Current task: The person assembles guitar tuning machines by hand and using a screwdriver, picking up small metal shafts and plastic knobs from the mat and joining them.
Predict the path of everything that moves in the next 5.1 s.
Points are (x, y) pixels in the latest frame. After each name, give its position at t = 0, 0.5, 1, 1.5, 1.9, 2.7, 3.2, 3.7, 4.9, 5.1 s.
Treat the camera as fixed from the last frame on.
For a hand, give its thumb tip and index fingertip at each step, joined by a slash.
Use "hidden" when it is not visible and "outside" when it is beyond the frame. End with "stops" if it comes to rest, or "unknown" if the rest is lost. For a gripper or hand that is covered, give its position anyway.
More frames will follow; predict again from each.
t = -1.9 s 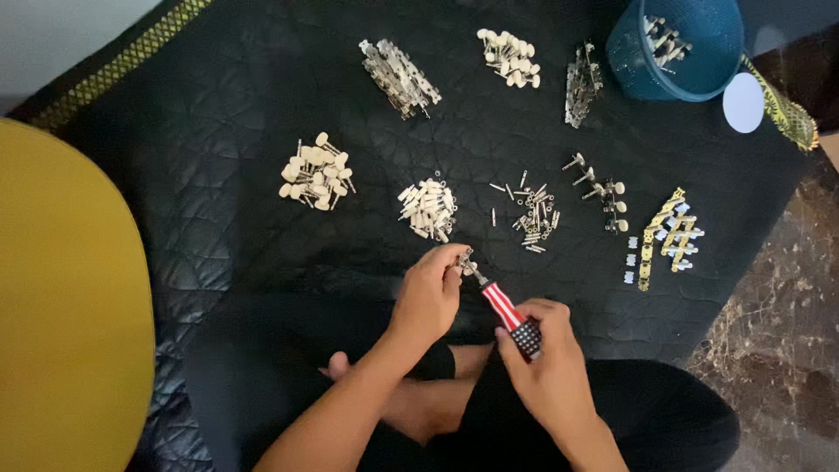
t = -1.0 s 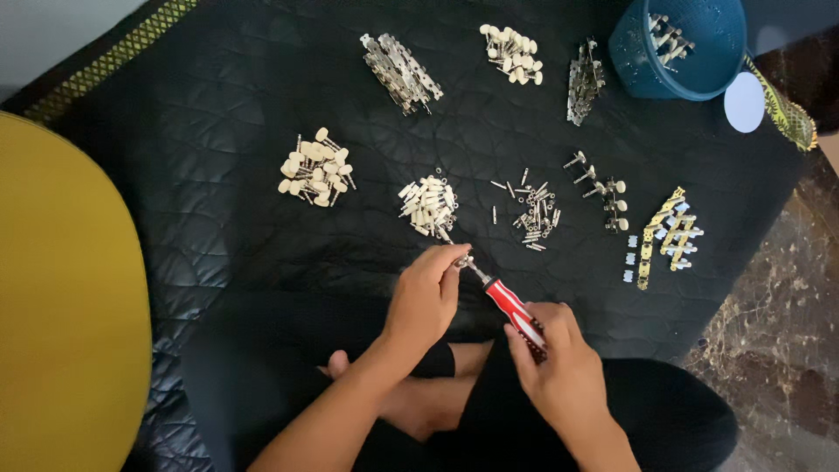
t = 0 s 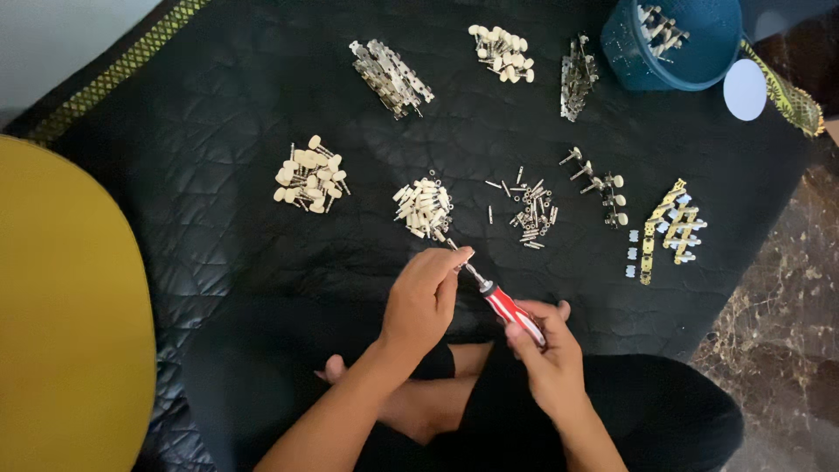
American flag screwdriver: (507, 309) (502, 314) (503, 320) (507, 316) (496, 316) (498, 315) (496, 305) (550, 287) (506, 273) (503, 276)
metal tuning machine plate assembly: (460, 261) (465, 259) (469, 259) (464, 263) (462, 266) (461, 268) (457, 267) (492, 313) (462, 277) (457, 274)
left hand: (449, 268)/(470, 249) (451, 266)/(453, 225) (457, 270)/(476, 253) (454, 274)/(474, 255) (454, 272)/(470, 257) (452, 277)/(468, 258) (451, 274)/(467, 255) (488, 314)/(499, 297) (460, 293)/(465, 255) (452, 295)/(454, 250)
right hand: (512, 330)/(512, 308) (500, 339)/(511, 313) (521, 332)/(502, 309) (505, 332)/(514, 315) (491, 331)/(505, 307) (496, 326)/(497, 306) (497, 317)/(492, 308) (519, 301)/(529, 287) (504, 289)/(516, 281) (504, 300)/(516, 283)

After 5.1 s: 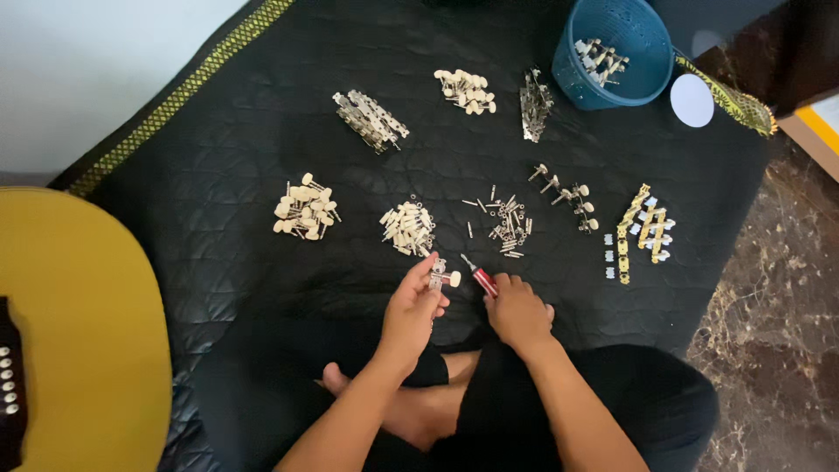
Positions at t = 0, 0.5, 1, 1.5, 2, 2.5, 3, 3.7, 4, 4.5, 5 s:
metal tuning machine plate assembly: (437, 278) (439, 277) (434, 272) (436, 263) (430, 252) (427, 243) (447, 253) (489, 316) (491, 317) (481, 324) (482, 323)
tuning key with cream knob: hidden hidden hidden hidden hidden (475, 119) (490, 297) (500, 339) (501, 344) (496, 359) (497, 348)
left hand: (434, 297)/(433, 257) (439, 290)/(436, 259) (442, 285)/(429, 259) (436, 267)/(434, 255) (428, 267)/(437, 259) (426, 259)/(435, 257) (442, 270)/(453, 269) (480, 343)/(489, 326) (481, 345)/(492, 330) (474, 351)/(483, 333) (475, 342)/(484, 333)
right hand: (487, 303)/(497, 287) (483, 302)/(495, 283) (544, 263)/(547, 250) (504, 267)/(506, 248) (475, 177)/(483, 151) (486, 130)/(487, 139) (492, 308)/(481, 294) (515, 352)/(497, 332) (515, 355)/(496, 337) (510, 366)/(490, 347) (505, 360)/(502, 344)

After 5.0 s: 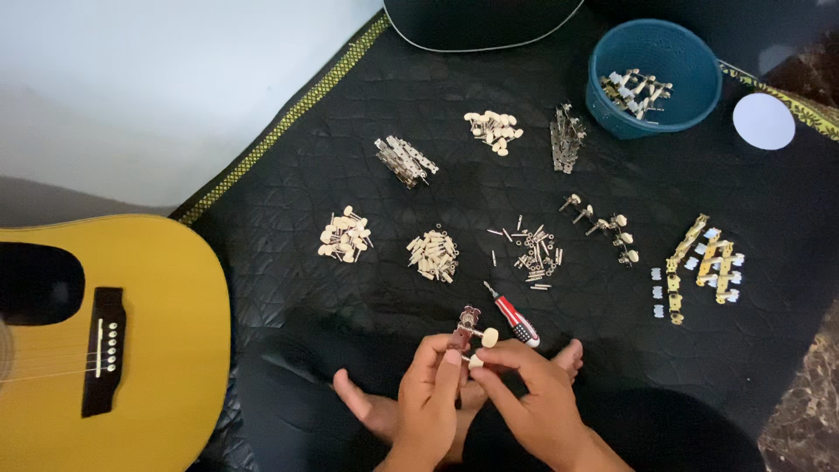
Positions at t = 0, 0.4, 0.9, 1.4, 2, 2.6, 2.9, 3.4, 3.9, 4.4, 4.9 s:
metal tuning machine plate assembly: (463, 336) (442, 337) (425, 330) (425, 327) (469, 354) (485, 353) (484, 354) (480, 352) (476, 351) (468, 363) (439, 300)
tuning key with cream knob: (473, 361) (456, 359) (438, 350) (441, 344) (476, 382) (492, 386) (489, 393) (485, 390) (483, 388) (477, 396) (446, 317)
small metal shaft: (493, 258) (493, 258) (493, 258) (495, 261) hidden hidden hidden hidden hidden (460, 357) hidden
left hand: (451, 352)/(466, 346) (436, 354)/(449, 348) (421, 343)/(434, 339) (422, 339)/(435, 335) (458, 368)/(471, 351) (474, 367)/(486, 347) (474, 371)/(488, 353) (468, 370)/(485, 353) (466, 368)/(484, 356) (458, 377)/(477, 363) (432, 310)/(448, 302)
right hand: (480, 373)/(477, 357) (461, 372)/(455, 356) (542, 263)/(541, 251) (500, 267)/(495, 260) (487, 365)/(483, 354) (492, 364)/(489, 360) (498, 368)/(502, 357) (492, 364)/(495, 358) (500, 358)/(492, 350) (486, 365)/(479, 360) (564, 281)/(565, 256)

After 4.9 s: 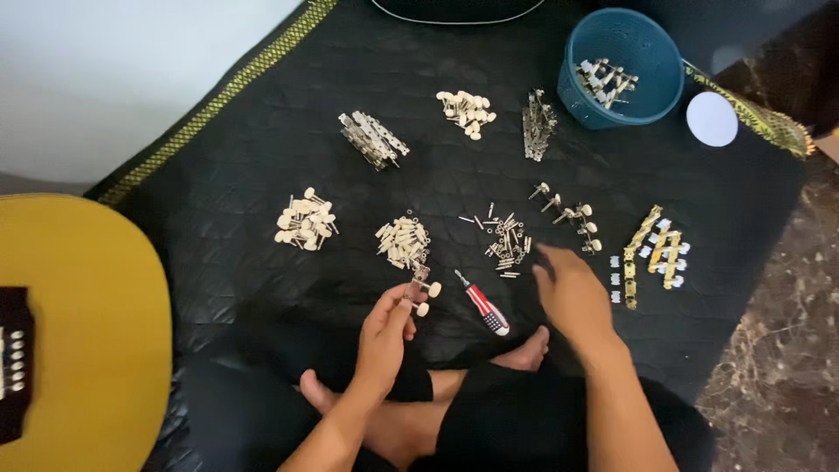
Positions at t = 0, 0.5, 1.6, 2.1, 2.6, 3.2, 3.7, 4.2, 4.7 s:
metal tuning machine plate assembly: (414, 290) (419, 286) (428, 294) (429, 295) (428, 297) (429, 301) (429, 303) (430, 306) (442, 310)
tuning key with cream knob: (421, 308) (425, 304) (430, 315) (429, 318) (430, 319) (432, 321) stops
left hand: (407, 301)/(423, 291) (410, 297)/(422, 284) (417, 311)/(428, 290) (418, 312)/(429, 294) (420, 312)/(428, 294) (423, 315)/(430, 296) (424, 316)/(432, 298) stops
right hand: (538, 269)/(539, 244) (494, 235)/(497, 236) (428, 307)/(419, 299) (430, 309)/(421, 303) (428, 314)/(428, 310) (427, 310)/(426, 311) (429, 313)/(428, 313) (435, 315)/(437, 300) (435, 326)/(437, 286)

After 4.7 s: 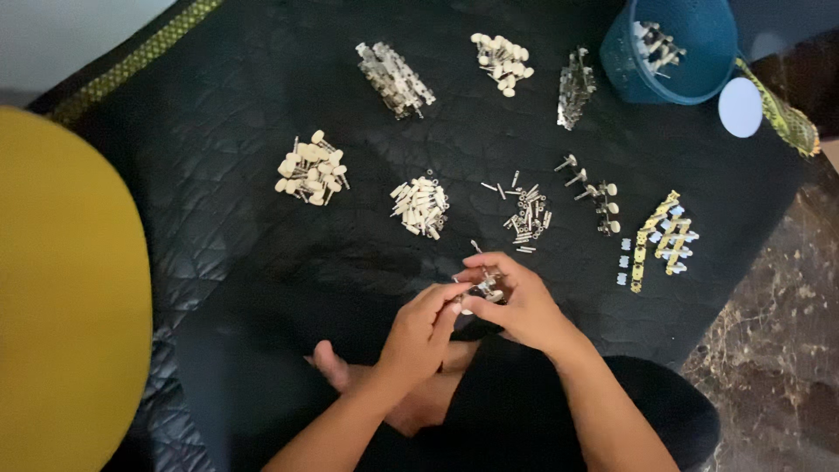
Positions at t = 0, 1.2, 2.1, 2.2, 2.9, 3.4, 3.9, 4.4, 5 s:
metal tuning machine plate assembly: (476, 291) (460, 269) (467, 280) (465, 280) (464, 282) (463, 282) (463, 284) (470, 285) (480, 291)
tuning key with cream knob: (467, 309) (462, 291) (470, 300) (469, 301) (468, 305) (467, 306) (468, 306) (468, 302) (479, 311)
left hand: (456, 300)/(471, 285) (444, 287)/(453, 271) (454, 293)/(465, 280) (453, 294)/(464, 278) (455, 295)/(464, 280) (453, 295)/(463, 281) (458, 298)/(466, 282) (460, 294)/(469, 278) (469, 302)/(477, 288)
right hand: (465, 307)/(468, 263) (506, 205)/(506, 205) (483, 292)/(473, 286) (477, 292)/(466, 288) (472, 291)/(467, 290) (468, 296)/(468, 301) (472, 295)/(467, 296) (473, 295)/(508, 256) (475, 309)/(477, 259)

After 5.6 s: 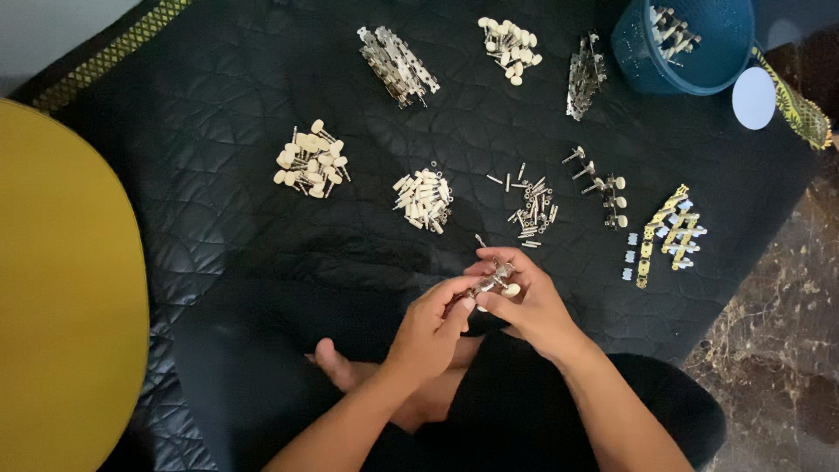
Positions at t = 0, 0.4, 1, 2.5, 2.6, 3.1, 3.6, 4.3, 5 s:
American flag screwdriver: hidden hidden (499, 260) (493, 335) (492, 335) (496, 334) (501, 331) (496, 327) (488, 327)
metal tuning machine plate assembly: (484, 286) (481, 285) (463, 267) (459, 273) (460, 273) (458, 276) (459, 275) (457, 271) (451, 271)
tuning key with cream knob: (481, 307) (483, 303) (466, 288) (462, 290) (463, 290) (459, 289) (457, 291) (454, 284) (446, 280)
left hand: (467, 298)/(478, 281) (467, 297)/(476, 279) (449, 286)/(460, 267) (447, 290)/(461, 268) (448, 289)/(461, 269) (446, 290)/(459, 270) (447, 291)/(458, 271) (443, 286)/(457, 267) (448, 284)/(453, 266)
right hand: (477, 298)/(482, 253) (511, 271)/(488, 245) (502, 272)/(505, 263) (510, 353)/(510, 332) (509, 353)/(510, 330) (509, 373)/(525, 343) (510, 364)/(537, 311) (505, 356)/(528, 320) (494, 353)/(510, 324)

